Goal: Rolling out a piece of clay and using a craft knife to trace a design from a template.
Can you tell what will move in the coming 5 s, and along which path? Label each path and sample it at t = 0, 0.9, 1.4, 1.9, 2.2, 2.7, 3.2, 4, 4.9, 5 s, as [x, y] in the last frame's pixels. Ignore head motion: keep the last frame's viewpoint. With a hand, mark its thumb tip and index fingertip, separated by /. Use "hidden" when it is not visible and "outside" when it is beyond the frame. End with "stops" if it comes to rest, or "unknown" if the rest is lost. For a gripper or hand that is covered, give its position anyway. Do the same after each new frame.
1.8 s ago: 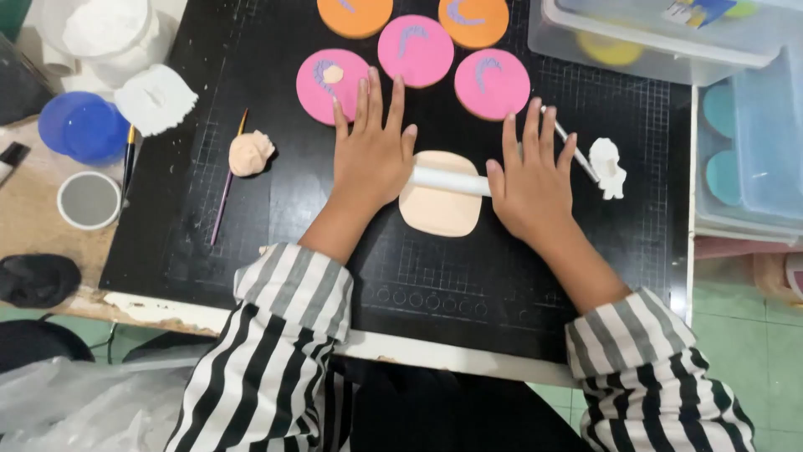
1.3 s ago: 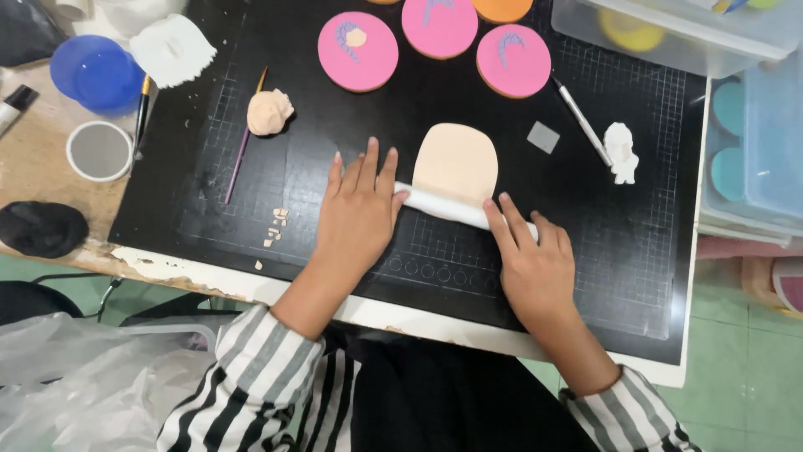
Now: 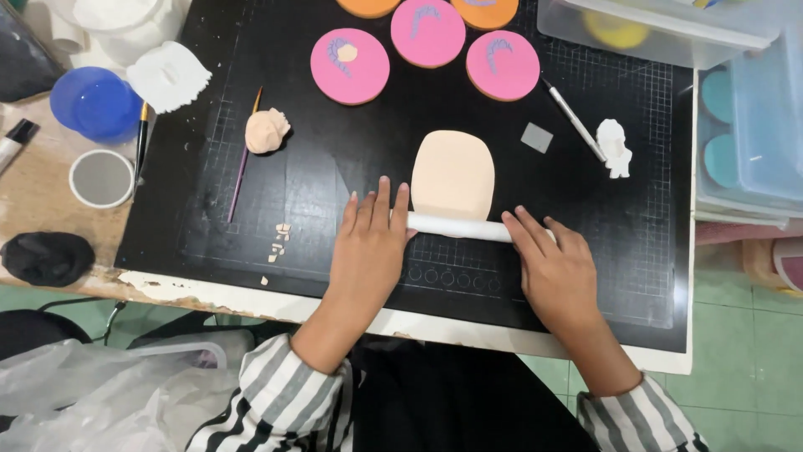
white rolling pin: [467, 229] [452, 173] [417, 231] [440, 200] [454, 146] [461, 163] [454, 188] [432, 187] [429, 206] [427, 221]
left hand: [412, 229]/[403, 188] [420, 124]/[405, 82] [363, 233]/[376, 197] [424, 204]/[405, 157] [444, 88]/[426, 39] [440, 139]/[431, 106] [428, 180]/[400, 135] [408, 197]/[405, 157] [411, 172]/[397, 138] [408, 192]/[393, 164]
right hand: [520, 243]/[504, 217] [492, 173]/[509, 134] [498, 271]/[464, 246] [498, 226]/[506, 192] [527, 89]/[562, 49] [493, 170]/[492, 130] [478, 189]/[497, 144] [492, 210]/[471, 180] [476, 222]/[487, 182] [478, 244]/[475, 205]

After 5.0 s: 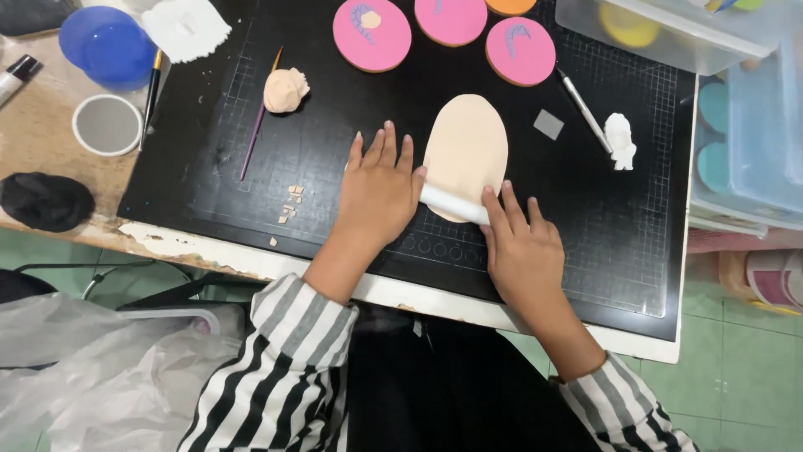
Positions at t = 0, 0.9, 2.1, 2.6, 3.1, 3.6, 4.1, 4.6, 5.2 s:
white rolling pin: [439, 200] [474, 127] [599, 150] [587, 153] [581, 157] [592, 153] [646, 128] [637, 121] [453, 183]
left hand: [424, 168]/[409, 142] [461, 58]/[446, 13] [272, 249]/[248, 241] [265, 241]/[259, 241] [287, 220]/[283, 214] [347, 234]/[330, 248] [495, 192]/[471, 132] [500, 205]/[479, 142] [432, 187]/[418, 140]
right hand: [487, 226]/[488, 188] [528, 97]/[545, 64] [588, 230]/[609, 216] [582, 227]/[606, 215] [584, 227]/[607, 213] [615, 233]/[625, 199] [676, 194]/[683, 158] [661, 183]/[677, 143] [511, 214]/[508, 197]

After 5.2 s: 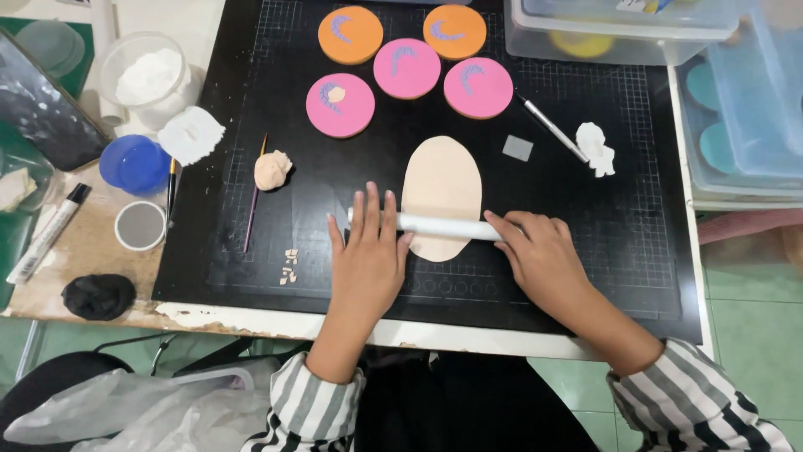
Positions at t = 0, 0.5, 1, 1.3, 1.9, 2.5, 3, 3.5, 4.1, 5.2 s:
white rolling pin: [433, 226] [451, 181] [443, 208] [446, 163] [443, 188] [474, 133] [441, 187] [437, 175] [406, 230] [431, 215]
left hand: [410, 235]/[391, 196] [421, 140]/[403, 109] [404, 198]/[388, 173] [408, 116]/[386, 76] [416, 182]/[410, 155] [442, 72]/[432, 29] [388, 193]/[405, 181] [425, 87]/[409, 49] [383, 198]/[372, 174] [399, 185]/[382, 166]
right hand: [497, 244]/[493, 227] [495, 138]/[516, 101] [511, 218]/[491, 192] [474, 137]/[493, 93] [503, 206]/[485, 181] [513, 71]/[543, 28] [513, 206]/[503, 183] [481, 138]/[495, 102] [462, 252]/[453, 217] [475, 220]/[490, 181]

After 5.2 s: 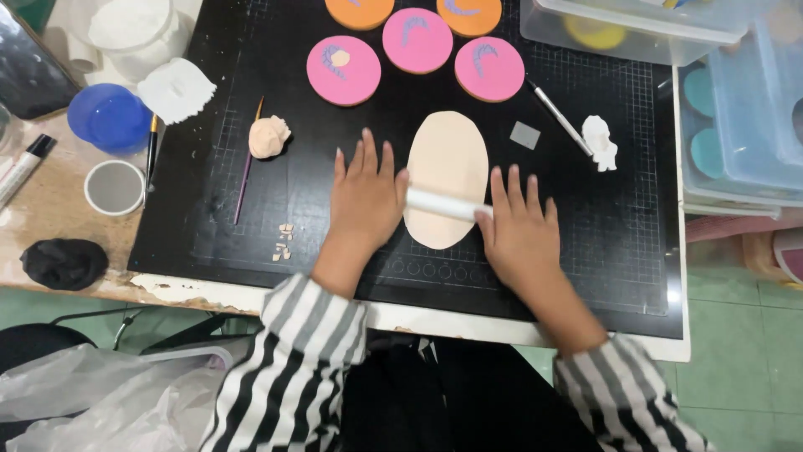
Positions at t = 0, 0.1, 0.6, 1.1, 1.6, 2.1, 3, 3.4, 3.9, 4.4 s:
white rolling pin: [439, 203] [436, 225] [496, 213] [624, 108] [634, 115] stops
flat peach clay sheet: [447, 180] [447, 180] [447, 180] [447, 180] [447, 180] [447, 180] [447, 180] [448, 189] [486, 248] [471, 206]
small gray square scraper: [524, 134] [524, 134] [524, 134] [524, 134] [518, 137] [460, 89] [457, 113] [462, 126] [557, 163] [555, 183]
left hand: [406, 170]/[388, 148] [396, 209]/[382, 178] [462, 282]/[459, 235] [461, 290]/[460, 234] [446, 266]/[445, 230] [428, 263]/[433, 237] [419, 261]/[426, 240] [416, 257]/[425, 237] [361, 219]/[432, 201] [415, 169]/[442, 179]
right hand: [480, 211]/[496, 173] [487, 246]/[484, 209] [575, 258]/[574, 225] [650, 165]/[663, 133] [519, 152]/[525, 134] [465, 92]/[461, 82] [451, 123]/[455, 117] [461, 135]/[455, 122] [536, 197]/[509, 186] [547, 192]/[537, 181]

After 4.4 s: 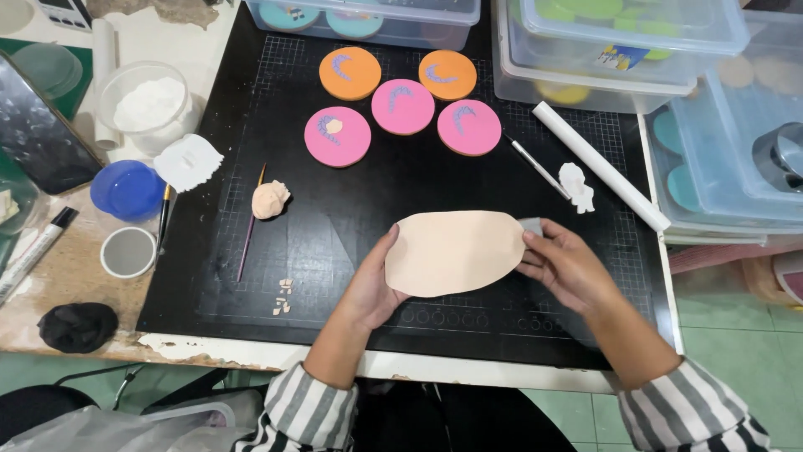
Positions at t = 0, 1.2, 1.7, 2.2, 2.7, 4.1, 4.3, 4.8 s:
small gray square scraper: [531, 227] [539, 235] [540, 214] stops
white figure-shaped template stamp: [576, 187] [576, 187] [576, 187] [576, 187] [580, 188] [410, 254] stops
left hand: [397, 223]/[425, 228] [487, 268]/[468, 227] [411, 280]/[378, 241] [423, 291]/[402, 246] [408, 290]/[383, 249] [393, 290]/[394, 258] stops
right hand: [524, 236]/[515, 225] [545, 232]/[546, 217] [430, 309]/[438, 250] [596, 207]/[599, 188] [588, 191]/[598, 206] [407, 272]/[406, 243] [406, 271]/[407, 248] [406, 266]/[407, 243]

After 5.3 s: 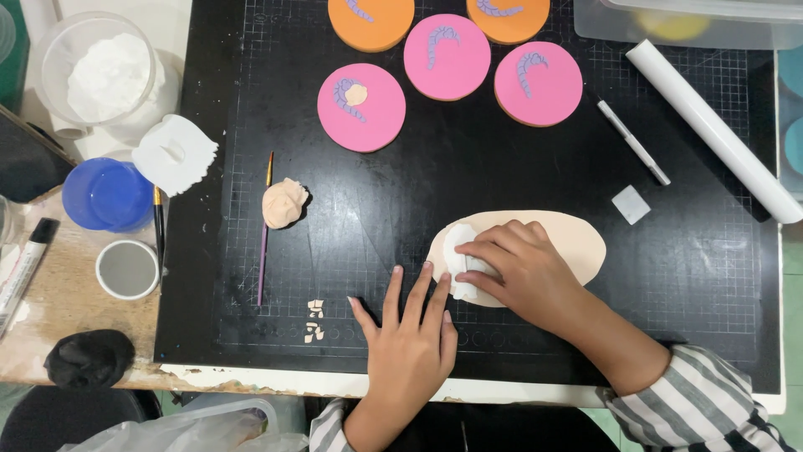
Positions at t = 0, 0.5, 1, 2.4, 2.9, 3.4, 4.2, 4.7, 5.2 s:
white figure-shaped template stamp: [463, 260] [460, 259] [458, 258] [463, 265] [460, 262] [460, 259] [463, 266] [460, 256] [540, 248]
left hand: [445, 316]/[449, 276] [446, 319]/[465, 287] [443, 321]/[462, 287] [443, 301]/[458, 294] [405, 305]/[433, 292] [402, 306]/[434, 304] [419, 300]/[444, 308] stops
right hand: [460, 279]/[460, 251] [470, 279]/[458, 247] [470, 270]/[485, 267] [472, 286]/[463, 252] [461, 273]/[464, 249] [459, 271]/[462, 252] [466, 278]/[466, 254] [458, 257]/[476, 275] [544, 237]/[571, 282]

